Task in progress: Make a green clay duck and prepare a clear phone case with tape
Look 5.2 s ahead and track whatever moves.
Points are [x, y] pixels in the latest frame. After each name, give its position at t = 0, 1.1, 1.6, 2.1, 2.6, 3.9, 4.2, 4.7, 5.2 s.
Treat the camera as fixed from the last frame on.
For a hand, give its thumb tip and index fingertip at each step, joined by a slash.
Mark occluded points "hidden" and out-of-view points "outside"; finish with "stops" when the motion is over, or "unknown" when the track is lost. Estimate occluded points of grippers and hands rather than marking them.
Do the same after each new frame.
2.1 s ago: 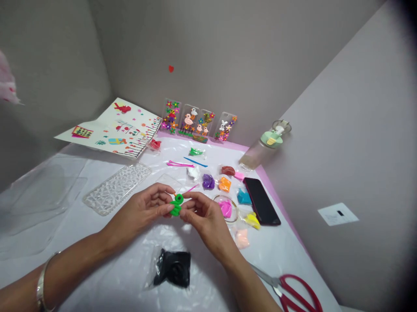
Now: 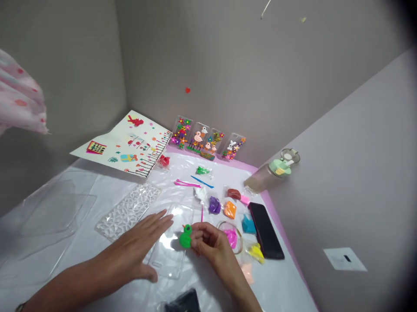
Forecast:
green clay duck: [186, 237] [188, 256] stops
plain clear phone case: [172, 240] [165, 234] [164, 237] [159, 236] [168, 213] stops
thin roll of white tape: [229, 237] [229, 237] [225, 233] [238, 230] [250, 216] [194, 215] [186, 217] [191, 234] [186, 247]
bag of bright pink clay: [230, 237] [230, 237] [223, 232] [243, 209] [240, 207] stops
left hand: [151, 270]/[173, 223] [167, 235]/[153, 247] [168, 237]/[155, 250] [163, 230]/[150, 244] [161, 222]/[151, 235] [182, 218]/[192, 215] [169, 208]/[176, 209] [173, 218]/[174, 239] [184, 238]/[177, 252]
right hand: [189, 241]/[189, 230] [236, 241]/[239, 236] [223, 236]/[226, 217] [246, 231]/[245, 229] [257, 226]/[254, 226] [185, 238]/[179, 225] [188, 240]/[173, 229] [213, 235]/[193, 237] [191, 250]/[184, 244]

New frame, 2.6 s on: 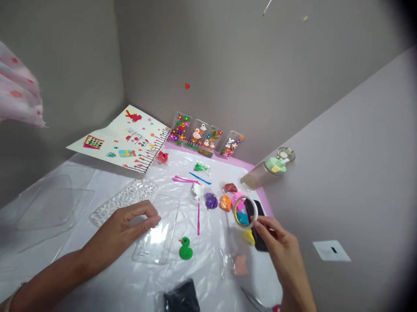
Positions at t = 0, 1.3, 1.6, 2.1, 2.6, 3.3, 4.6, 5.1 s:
thin roll of white tape: [246, 211] [192, 210] [185, 212] [190, 228] [185, 240] [189, 238] [190, 242] [187, 233]
left hand: [160, 216]/[150, 230] [182, 213]/[191, 210] [169, 203]/[175, 204] [172, 213]/[174, 233] [183, 232]/[176, 245] [182, 228]/[176, 244] [180, 233]/[172, 246] [172, 219]/[162, 236]
right hand: [252, 221]/[250, 221] [184, 232]/[178, 220] [186, 233]/[173, 223] [211, 228]/[192, 231] [190, 243]/[183, 238] [199, 239]/[193, 245] [196, 240]/[191, 247] [204, 235]/[205, 236]

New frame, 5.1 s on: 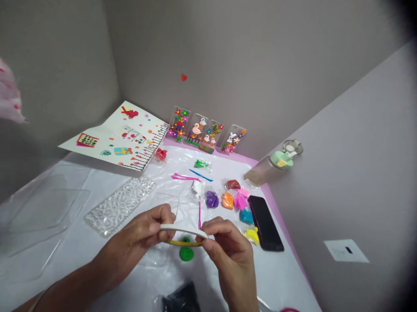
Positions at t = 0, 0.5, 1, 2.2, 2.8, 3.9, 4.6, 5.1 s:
thin roll of white tape: [183, 235] [185, 242] [192, 237] [192, 240] [193, 241] [200, 229] [161, 248] [145, 277]
left hand: [165, 220]/[156, 238] [173, 235]/[163, 253] [174, 234]/[174, 254] [176, 238]/[175, 256] [177, 235]/[173, 250] [175, 224]/[169, 233] [161, 233]/[155, 238] [145, 253]/[139, 255]
right hand: [202, 237]/[203, 238] [196, 242]/[193, 238] [217, 229]/[209, 237] [204, 237]/[199, 238] [202, 242]/[198, 241] [201, 256]/[189, 241] [263, 287]/[254, 286] unknown

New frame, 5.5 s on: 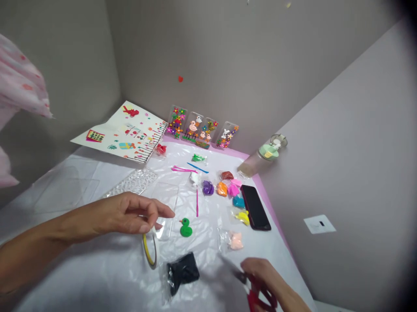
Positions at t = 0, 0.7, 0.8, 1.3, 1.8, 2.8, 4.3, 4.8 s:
thin roll of white tape: [149, 245] [146, 251] [146, 253] [123, 248] [112, 205] [112, 196] [119, 176] [122, 180]
red-handled scissors: hidden [186, 246] [182, 248] [165, 260] [127, 255] hidden [115, 262] [115, 262]
left hand: [153, 229]/[149, 234] [153, 239]/[151, 240] [153, 241]/[152, 241] [133, 237]/[130, 238] [126, 200]/[119, 210] [129, 190]/[125, 195] [150, 193]/[157, 193] [150, 193]/[160, 193]

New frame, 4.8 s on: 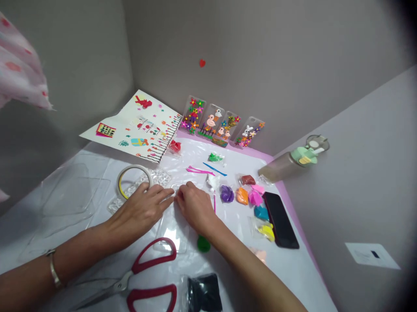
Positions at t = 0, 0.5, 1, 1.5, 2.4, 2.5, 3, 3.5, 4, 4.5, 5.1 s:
thin roll of white tape: [134, 183] [134, 178] [155, 181] [146, 183] [134, 181] [136, 184] [135, 185] [108, 191] [111, 211] stops
red-handled scissors: [126, 281] [126, 281] [126, 281] [121, 288] [172, 215] [170, 211] [170, 212] [182, 219] [184, 218] [220, 204] [232, 210]
small strip of white tape: [175, 192] [181, 189] [177, 203] stops
small strip of white tape: hidden hidden hidden hidden hidden hidden [134, 200] [146, 207] [159, 215] [164, 211] hidden
left hand: [164, 200]/[175, 199] [156, 200]/[175, 195] [139, 177]/[151, 162] [121, 186]/[122, 177] [105, 183]/[105, 180] [115, 189]/[113, 185] [124, 203]/[121, 198] [119, 229]/[122, 223] [159, 224]/[158, 224] [168, 211]/[160, 216] [177, 201]/[170, 206]
right hand: [179, 196]/[179, 198] [188, 196]/[187, 199] [161, 263]/[165, 268] [143, 274]/[140, 270] [157, 255]/[173, 202] [152, 250]/[171, 199] [162, 233]/[170, 201] [203, 227]/[186, 201] [205, 233]/[187, 202] [231, 215]/[222, 192] [236, 223]/[235, 200]

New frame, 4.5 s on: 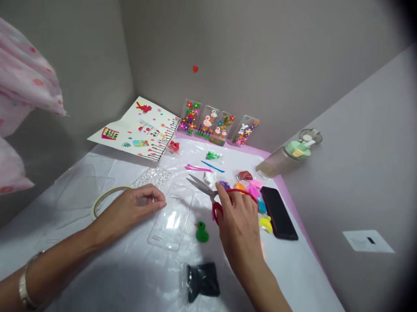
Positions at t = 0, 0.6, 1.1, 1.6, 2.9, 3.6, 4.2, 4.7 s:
thin roll of white tape: [114, 204] [114, 204] [114, 204] [114, 204] [114, 204] [114, 204] [114, 206] [142, 198]
red-handled scissors: [214, 195] [226, 199] [226, 200] [228, 202] [224, 204] [195, 232] [180, 228] [193, 222]
small strip of white tape: [164, 202] hidden hidden hidden hidden [177, 196] stops
left hand: [167, 201]/[160, 207] [176, 196]/[170, 200] [176, 194]/[169, 199] [174, 196]/[165, 194] [177, 197]/[167, 194] [143, 184]/[139, 188] [96, 211]/[104, 208] [121, 209]/[118, 210]
right hand: [226, 205]/[217, 184] [230, 212]/[228, 190] [229, 213]/[227, 191] [231, 215]/[228, 192] [229, 217]/[223, 195] [201, 246]/[192, 218] [174, 260]/[175, 227] [172, 240]/[186, 206]

